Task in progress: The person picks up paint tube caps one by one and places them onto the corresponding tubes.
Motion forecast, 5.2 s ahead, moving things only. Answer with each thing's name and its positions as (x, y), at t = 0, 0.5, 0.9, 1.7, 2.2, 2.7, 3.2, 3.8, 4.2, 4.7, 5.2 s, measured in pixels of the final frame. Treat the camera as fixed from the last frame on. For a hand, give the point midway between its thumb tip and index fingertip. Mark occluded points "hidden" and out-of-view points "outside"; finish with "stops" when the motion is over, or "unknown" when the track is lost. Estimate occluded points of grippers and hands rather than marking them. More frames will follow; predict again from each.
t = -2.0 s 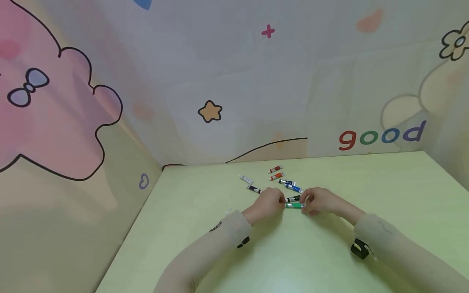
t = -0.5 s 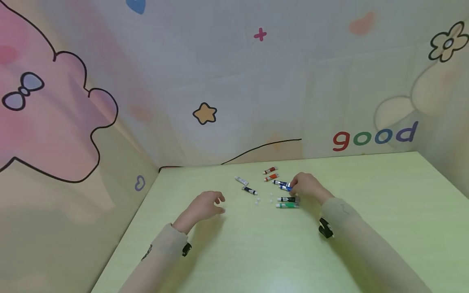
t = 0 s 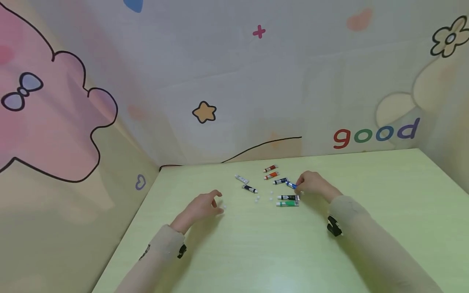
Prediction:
bright blue paint tube: (292, 186) (309, 184) (324, 183) (327, 159) (319, 150) (304, 163) (282, 186) (275, 193) (273, 193) (274, 196) (273, 192)
small white tube cap: (223, 206) (226, 206) (227, 206) (222, 180) (220, 171) (234, 169) (253, 182) (260, 189) (261, 189) (261, 196) (260, 190)
left hand: (226, 200) (231, 204) (232, 204) (227, 178) (226, 170) (238, 168) (255, 180) (262, 187) (263, 188) (264, 194) (263, 189)

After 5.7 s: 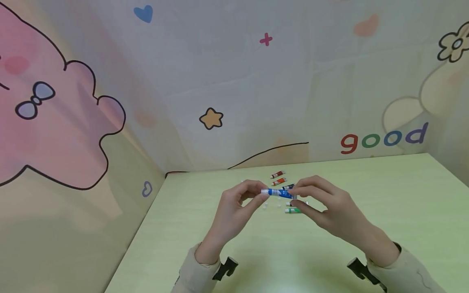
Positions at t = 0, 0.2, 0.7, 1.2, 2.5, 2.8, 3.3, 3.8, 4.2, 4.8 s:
bright blue paint tube: (281, 193) (281, 195) (284, 198) (285, 197) (283, 199) (283, 200) (279, 195) (280, 200) (281, 199) (290, 198)
small white tube cap: (265, 191) (265, 192) (268, 196) (270, 196) (267, 198) (268, 199) (262, 194) (265, 197) (265, 196) (278, 200)
left hand: (268, 190) (269, 191) (272, 195) (273, 195) (271, 196) (271, 196) (267, 192) (269, 196) (270, 195) (280, 198)

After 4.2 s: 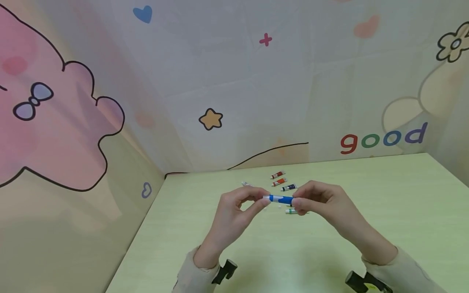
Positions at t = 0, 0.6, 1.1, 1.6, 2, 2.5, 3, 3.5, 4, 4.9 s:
bright blue paint tube: (282, 199) (290, 199) (297, 215) (299, 219) stops
small white tube cap: (266, 197) (278, 200) hidden hidden hidden hidden hidden hidden (290, 216) (290, 216)
left hand: (271, 196) (280, 198) (286, 212) (288, 214) (288, 213) (290, 213) (290, 212) (287, 209) (261, 198) (232, 209)
right hand: (293, 196) (296, 193) (301, 208) (304, 211) (304, 213) (304, 213) (306, 212) (308, 206) (313, 184) (295, 182)

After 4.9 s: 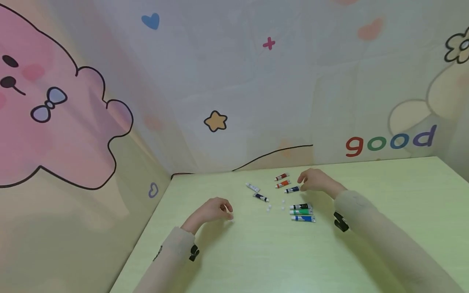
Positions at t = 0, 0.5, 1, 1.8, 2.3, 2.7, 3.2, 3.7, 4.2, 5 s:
navy blue paint tube: (292, 190) (291, 190) (290, 191) (290, 169) (288, 167) (291, 179) (289, 187) (288, 195) (288, 195) (287, 201)
small white tube cap: (232, 218) (233, 220) (235, 216) (252, 175) (261, 172) (270, 180) (272, 187) (275, 195) (273, 193) (270, 199)
left hand: (236, 210) (237, 216) (240, 213) (255, 174) (264, 172) (272, 179) (275, 185) (278, 193) (276, 192) (274, 197)
right hand: (299, 184) (292, 187) (291, 190) (289, 170) (287, 169) (288, 181) (286, 189) (288, 193) (290, 187) (295, 201)

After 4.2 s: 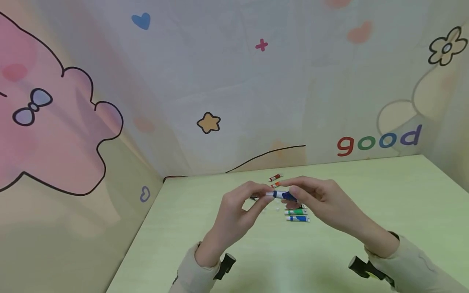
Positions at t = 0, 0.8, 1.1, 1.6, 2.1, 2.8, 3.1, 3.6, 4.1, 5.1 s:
navy blue paint tube: (284, 195) (283, 201) (282, 202) (279, 199) (279, 203) (283, 205) (283, 205) (278, 205) (281, 207) (284, 202)
small white tube cap: (269, 194) (266, 200) (265, 200) (263, 198) (266, 202) (268, 203) (267, 204) (264, 202) (267, 205) (270, 202)
right hand: (286, 187) (291, 201) (289, 198) (288, 202) (289, 203) (290, 199) (290, 199) (291, 210) (293, 211) (295, 201)

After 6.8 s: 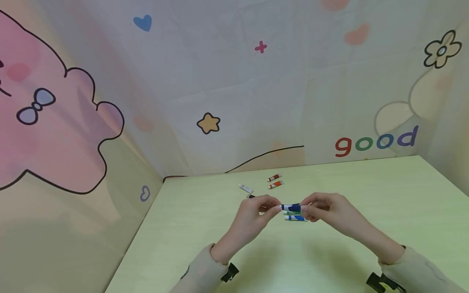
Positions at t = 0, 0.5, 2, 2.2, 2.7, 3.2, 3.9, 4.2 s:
navy blue paint tube: (292, 208) (295, 218) (299, 224) stops
small white tube cap: (280, 208) (284, 219) hidden hidden (287, 225) stops
left hand: (281, 203) (284, 215) (288, 219) (288, 219) (275, 218) (253, 213) (262, 207) (265, 209)
right hand: (300, 204) (302, 212) (305, 216) (304, 216) (312, 216) (322, 210) (309, 188) (297, 182)

